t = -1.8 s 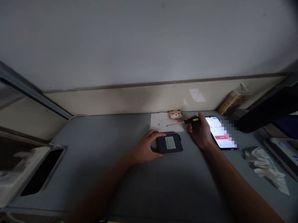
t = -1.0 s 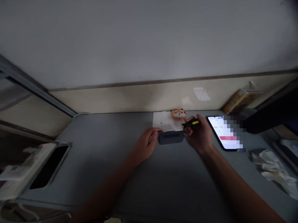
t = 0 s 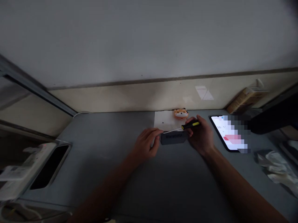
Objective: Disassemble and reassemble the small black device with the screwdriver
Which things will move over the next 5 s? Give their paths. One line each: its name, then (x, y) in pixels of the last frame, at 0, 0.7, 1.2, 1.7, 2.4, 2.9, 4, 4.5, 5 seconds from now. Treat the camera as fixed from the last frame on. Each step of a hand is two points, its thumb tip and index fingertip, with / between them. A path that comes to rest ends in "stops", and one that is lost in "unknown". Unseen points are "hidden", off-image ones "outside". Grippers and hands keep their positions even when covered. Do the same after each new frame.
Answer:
black and yellow screwdriver: (185, 126) (186, 127) (186, 123) (183, 122) (199, 125) (200, 125) (200, 123) (201, 123) (200, 136)
left hand: (157, 137)/(164, 132) (157, 136)/(164, 132) (153, 138)/(166, 134) (164, 143)/(170, 136) (169, 146)/(176, 135) (168, 145)/(177, 133) (162, 142)/(172, 135) (161, 137)/(160, 131) (163, 136)/(164, 133)
right hand: (195, 114)/(189, 123) (196, 113)/(188, 123) (197, 113)/(188, 121) (193, 114)/(184, 121) (214, 108)/(204, 122) (213, 108)/(204, 122) (213, 108)/(203, 119) (214, 107)/(203, 120) (201, 126)/(201, 139)

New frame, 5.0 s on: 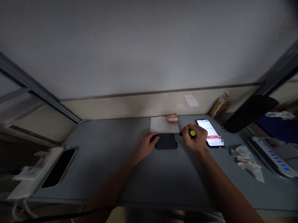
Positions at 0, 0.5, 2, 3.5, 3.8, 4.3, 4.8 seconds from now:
black and yellow screwdriver: (183, 134) (184, 145) (171, 150) (183, 147) (182, 147) (177, 147) (180, 144)
left hand: (158, 137)/(159, 135) (157, 137)/(160, 136) (154, 138)/(161, 137) (165, 148)/(170, 146) (162, 153)/(168, 152) (162, 150)/(165, 151) (167, 154)/(164, 153)
right hand: (183, 126)/(184, 136) (178, 139)/(182, 149) (166, 143)/(169, 153) (181, 136)/(184, 148) (180, 136)/(183, 148) (176, 137)/(177, 148) (181, 133)/(179, 143)

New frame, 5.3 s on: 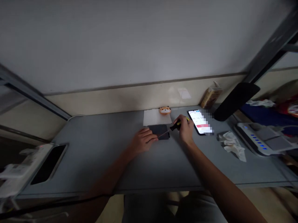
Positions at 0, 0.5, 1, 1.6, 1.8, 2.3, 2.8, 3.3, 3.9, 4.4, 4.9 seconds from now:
small black device: (159, 132) (157, 132) (160, 133) (151, 143) (151, 143) (151, 144) (152, 144) (152, 145) (152, 144) (149, 141) (149, 141)
black and yellow screwdriver: (175, 127) (178, 124) (182, 121) (168, 129) (170, 131) (166, 137) (165, 137) (176, 128) (180, 124) (181, 123) (186, 121)
dark flat device cover: (159, 131) (157, 131) (160, 132) (151, 142) (151, 143) (152, 144) (152, 145) (152, 146) (152, 144) (150, 140) (150, 140)
tiny black screw: hidden hidden hidden hidden hidden hidden hidden (162, 138) hidden hidden (149, 123)
left hand: (157, 137)/(156, 139) (149, 118)/(150, 120) (156, 134)/(158, 126) (149, 131)/(158, 132) (153, 131)/(158, 131) (156, 133)/(159, 132) (158, 136)/(161, 137) (161, 140)/(161, 141) (162, 135)/(163, 136) (148, 122)/(150, 122) (144, 129)/(146, 127)
right hand: (179, 115)/(175, 124) (185, 111)/(181, 120) (190, 112)/(184, 118) (171, 120)/(168, 128) (173, 121)/(170, 130) (166, 126)/(165, 137) (166, 125)/(165, 136) (182, 115)/(177, 125) (187, 112)/(181, 121) (191, 110)/(185, 118) (198, 110)/(194, 115)

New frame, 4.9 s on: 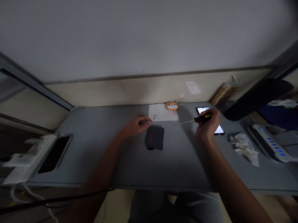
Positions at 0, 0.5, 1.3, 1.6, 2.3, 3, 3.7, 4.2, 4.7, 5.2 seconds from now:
small black device: (155, 138) (163, 137) (165, 133) (161, 133) (165, 134) stops
black and yellow screwdriver: (197, 120) (191, 130) (177, 133) (183, 130) (184, 127) (182, 129) (179, 123) (170, 114) (175, 115) (178, 115)
dark flat device cover: (155, 137) (164, 137) (168, 132) (174, 130) (179, 129) (179, 131) stops
left hand: (150, 124)/(152, 122) (162, 142)/(162, 127) (165, 145)/(165, 126) (161, 145)/(164, 124) (163, 140)/(167, 130) (164, 139)/(166, 133) stops
right hand: (212, 108)/(206, 114) (199, 117)/(191, 128) (179, 125)/(174, 135) (180, 121)/(178, 132) (186, 118)/(181, 127) (183, 119)/(180, 128) (175, 117)/(177, 116) (175, 105)/(171, 104) (185, 103)/(180, 110) (187, 101)/(181, 110)

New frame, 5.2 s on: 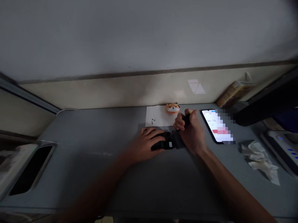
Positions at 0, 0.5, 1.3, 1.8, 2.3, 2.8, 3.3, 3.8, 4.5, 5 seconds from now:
black and yellow screwdriver: (182, 124) (182, 122) (179, 126) (183, 123) (182, 124) (183, 127) (183, 128) stops
left hand: (164, 150)/(165, 142) (164, 150)/(166, 141) (164, 150)/(165, 143) (164, 150)/(165, 142) (164, 149)/(165, 141) (167, 151)/(168, 134) stops
right hand: (194, 107)/(186, 117) (194, 107)/(186, 114) (184, 118)/(183, 121) (194, 111)/(187, 116) (192, 111)/(185, 122) (191, 113)/(186, 125) (192, 115)/(184, 128) stops

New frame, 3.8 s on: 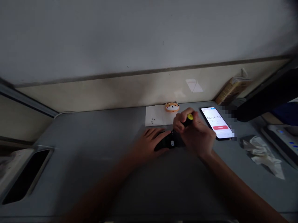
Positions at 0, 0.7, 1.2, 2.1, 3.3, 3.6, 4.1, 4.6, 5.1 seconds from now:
black and yellow screwdriver: (184, 123) (183, 126) (184, 125) (184, 127) stops
right hand: (193, 109)/(185, 123) (191, 112)/(184, 126) (191, 110)/(185, 124) (191, 112)/(182, 127) (189, 115)/(178, 127) (190, 112)/(179, 125) (191, 111)/(180, 125) (192, 112)/(180, 125) (191, 112)/(181, 127)

